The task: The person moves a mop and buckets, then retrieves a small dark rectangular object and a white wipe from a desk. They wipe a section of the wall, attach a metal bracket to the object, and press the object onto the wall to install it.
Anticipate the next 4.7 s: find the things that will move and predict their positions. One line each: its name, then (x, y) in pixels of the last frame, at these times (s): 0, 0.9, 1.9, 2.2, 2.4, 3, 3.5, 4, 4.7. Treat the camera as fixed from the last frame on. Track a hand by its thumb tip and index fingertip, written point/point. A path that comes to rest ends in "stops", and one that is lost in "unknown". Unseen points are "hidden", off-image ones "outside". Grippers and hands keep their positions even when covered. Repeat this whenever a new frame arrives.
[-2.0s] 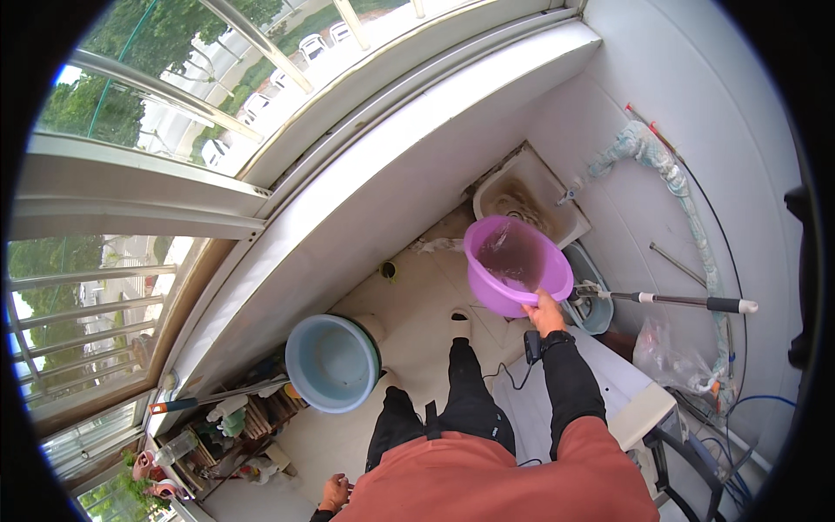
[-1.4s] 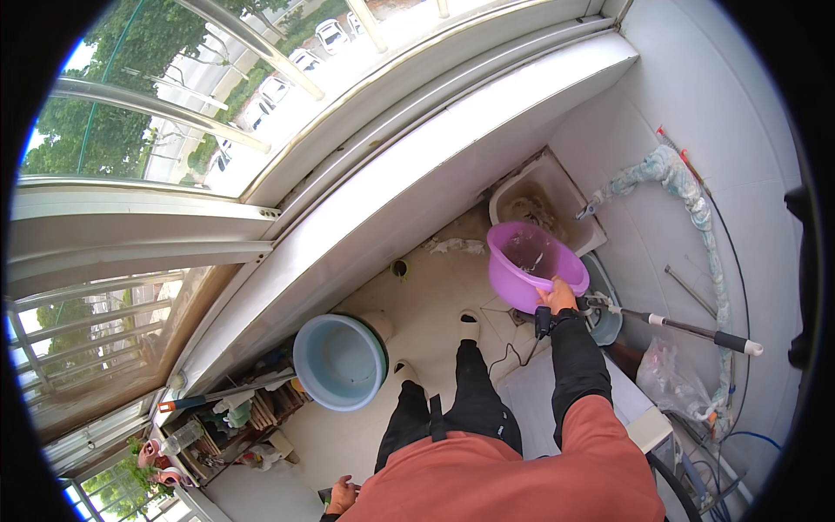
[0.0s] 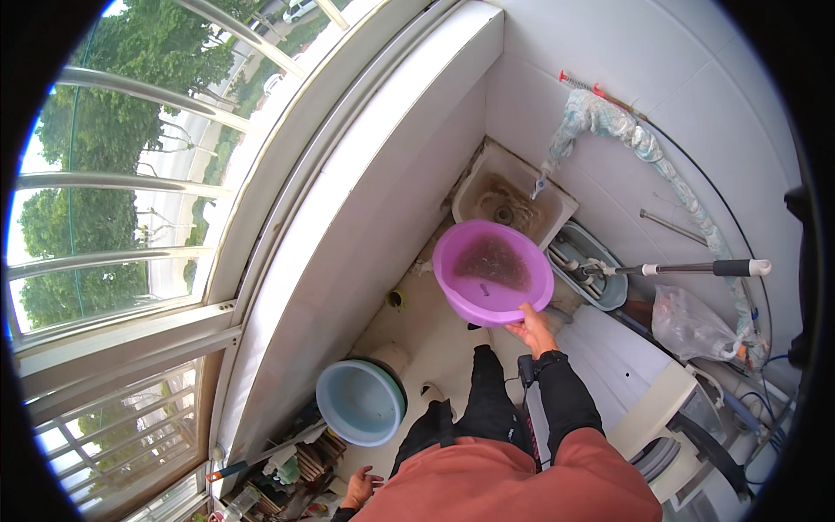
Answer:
pink-purple plastic basin: (492, 271) (481, 227) (535, 189) (534, 198) (534, 222) (407, 370) (369, 385) (383, 374) (386, 367)
light blue plastic basin: (359, 402) (359, 402) (359, 402) (359, 402) (359, 402) (359, 402) (359, 402) (359, 402) (378, 434)
left hand: (368, 476)/(370, 466) (378, 483)/(375, 476) (392, 480)/(385, 471) (406, 481)/(398, 470) (413, 479)/(404, 465) (427, 502)/(428, 493) (467, 514)/(471, 507) (488, 515)/(492, 508) (475, 506)/(478, 499)
right hand: (518, 304)/(514, 307) (518, 265)/(505, 266) (510, 257)/(517, 271) (527, 271)/(528, 281) (544, 296)/(528, 297) (448, 386)/(451, 373) (386, 390)/(392, 379) (406, 382)/(418, 370) (403, 366)/(408, 357)

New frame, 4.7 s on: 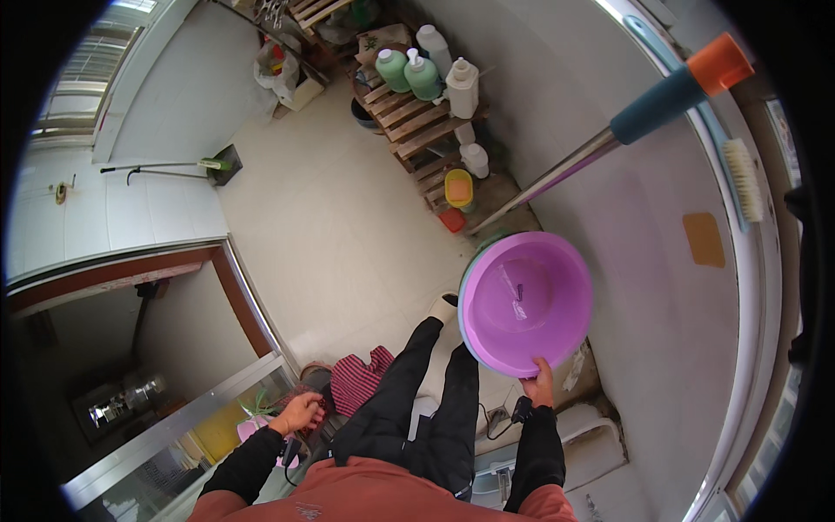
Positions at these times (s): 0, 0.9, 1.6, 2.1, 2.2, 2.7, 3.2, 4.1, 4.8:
pink-purple plastic basin: (526, 303) (538, 296) (571, 403) (570, 408) (565, 388) (536, 295) stops
light blue plastic basin: (463, 303) (466, 296) (504, 377) (518, 374) (511, 352) (470, 279) (461, 313) (461, 313) hidden
metal mop pole with blue and orange grip: (581, 157) (581, 157) (581, 157) (555, 168) (507, 191) (225, 346) (183, 380) (134, 329) (108, 291)
left hand: (316, 404)/(322, 399) (360, 398)/(364, 386) (498, 259)/(493, 224) (548, 185)/(536, 171) (512, 204)/(503, 197) (277, 316)/(272, 309) (213, 351)/(215, 347) (156, 310)/(164, 307) (128, 285)/(134, 280)
right hand: (535, 358)/(534, 351) (551, 357)/(552, 347) (557, 459)/(559, 446) (540, 461)/(543, 449) (540, 445)/(544, 432) (540, 357)/(539, 347) (551, 371)/(546, 373) (531, 375)/(526, 374) (399, 161)/(401, 168)

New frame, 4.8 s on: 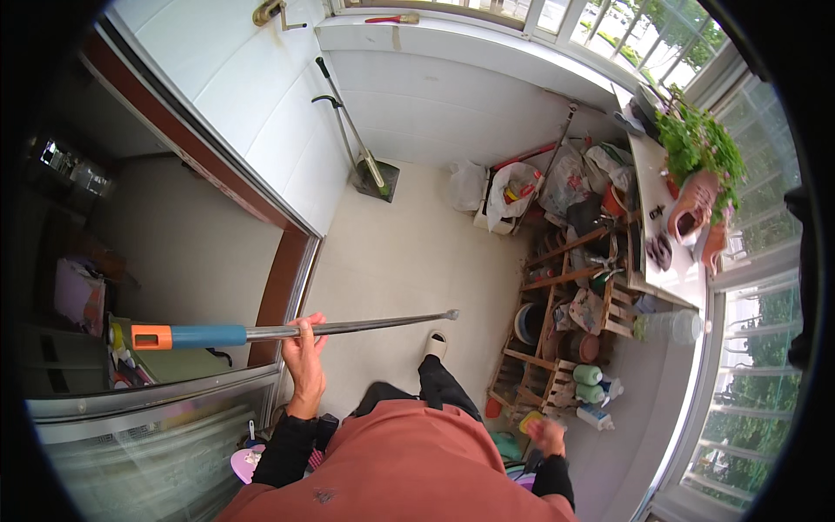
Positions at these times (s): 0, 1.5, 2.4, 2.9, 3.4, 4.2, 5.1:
metal mop pole with blue and orange grip: (294, 331) (573, 112) (571, 112) (573, 122) (513, 85) (562, 118) (564, 115)
left hand: (303, 321)/(310, 319) (331, 276)/(329, 282) (347, 250)/(349, 256) (362, 267)/(363, 274) (361, 245)/(363, 253) (326, 258)/(328, 264) (354, 241)/(355, 248)
right hand: (543, 418)/(538, 418) (542, 100)/(546, 107) (540, 105)/(548, 116) (548, 111)/(557, 121) (495, 83)/(499, 82) (533, 104)/(540, 110) (532, 106)/(544, 113)

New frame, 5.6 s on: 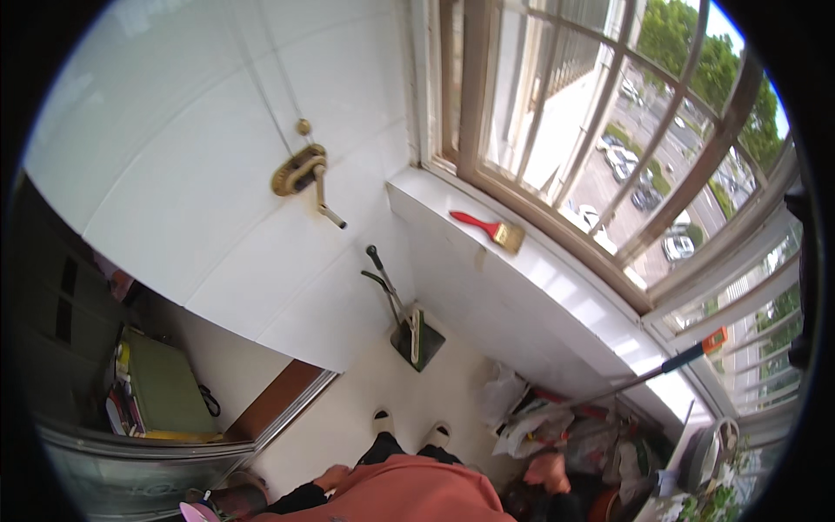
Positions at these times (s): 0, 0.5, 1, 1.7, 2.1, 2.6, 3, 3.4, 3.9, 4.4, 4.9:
left hand: (354, 474)/(350, 476) (342, 474)/(342, 480) (315, 493)/(319, 492) (285, 493)/(290, 496) (225, 437)/(230, 441) (194, 391)/(196, 391) (177, 375)/(183, 378) (174, 323)/(179, 325) (175, 296)/(180, 298) (173, 277)/(177, 281) (166, 279)/(173, 283)
right hand: (538, 438)/(540, 441) (443, 432)/(446, 434) (399, 461)/(405, 463) (299, 397)/(320, 401) (245, 342)/(252, 346) (205, 290)/(216, 296) (158, 290)/(170, 294) (136, 336)/(142, 338) (135, 350)/(139, 353) (137, 345)/(140, 346) (135, 327)/(137, 329)

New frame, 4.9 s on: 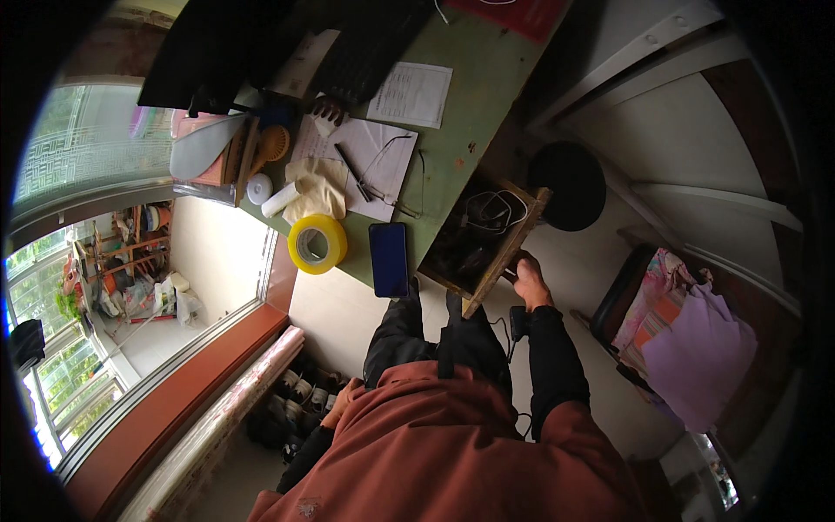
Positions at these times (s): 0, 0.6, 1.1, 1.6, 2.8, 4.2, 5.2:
left hand: (367, 394)/(362, 385) (363, 389)/(362, 380) (362, 384)/(361, 381) (360, 384)/(361, 384) (397, 339)/(402, 340) (387, 320)/(398, 313) (393, 312)/(399, 320)
right hand: (514, 252)/(507, 248) (520, 257)/(522, 250) (462, 267)/(465, 268) (458, 251)/(462, 252) (467, 263)/(467, 261) (495, 249)/(497, 237) (497, 255)/(491, 256)

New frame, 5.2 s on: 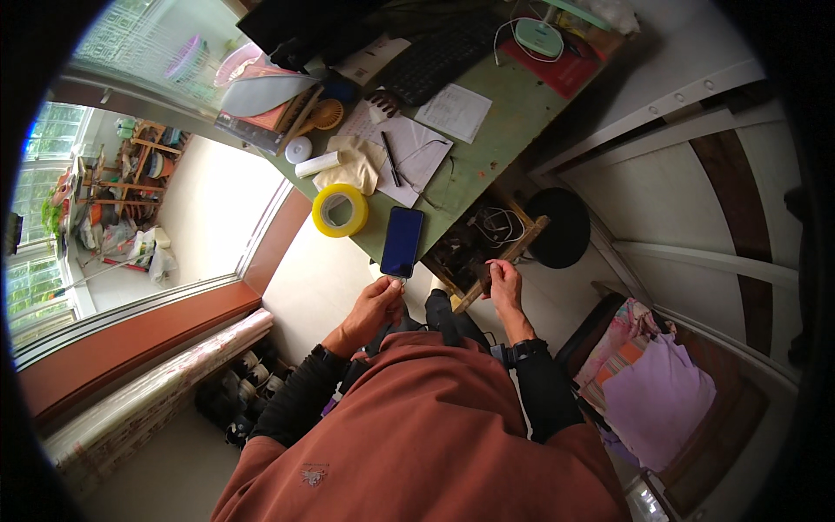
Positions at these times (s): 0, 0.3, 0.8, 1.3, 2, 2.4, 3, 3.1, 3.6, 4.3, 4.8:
small dark glossy adhesive pad: (485, 277) (489, 286) (416, 301) (279, 355) (201, 299) (181, 262) (149, 197) (147, 195) (158, 184) (163, 179) (178, 195)
small metal hook bracket: (399, 281) (408, 283) (374, 312) hidden hidden hidden hidden hidden hidden hidden hidden
white rolled wipe: (317, 164) (317, 164) (317, 164) (317, 164) (322, 168) (327, 168) (154, 210) (149, 215) (154, 215) (164, 214) (169, 196)
left hand: (399, 283)/(402, 292) (404, 284)/(409, 292) (363, 313)/(374, 318) (261, 329)/(271, 339) (195, 302)/(200, 302) (174, 262)/(180, 265) (141, 203)/(155, 193) (138, 201)/(152, 189) (154, 192)/(161, 192) (157, 183)/(165, 187) (175, 202)/(181, 199)
right hand: (492, 263)/(485, 264) (493, 260)/(483, 274) (427, 286)/(430, 291) (278, 330)/(283, 337) (341, 171)/(335, 155) (346, 177)/(341, 160) (166, 199)/(169, 209) (157, 206)/(166, 207) (164, 226)/(173, 211) (173, 216)/(187, 198) (180, 184)/(192, 172)

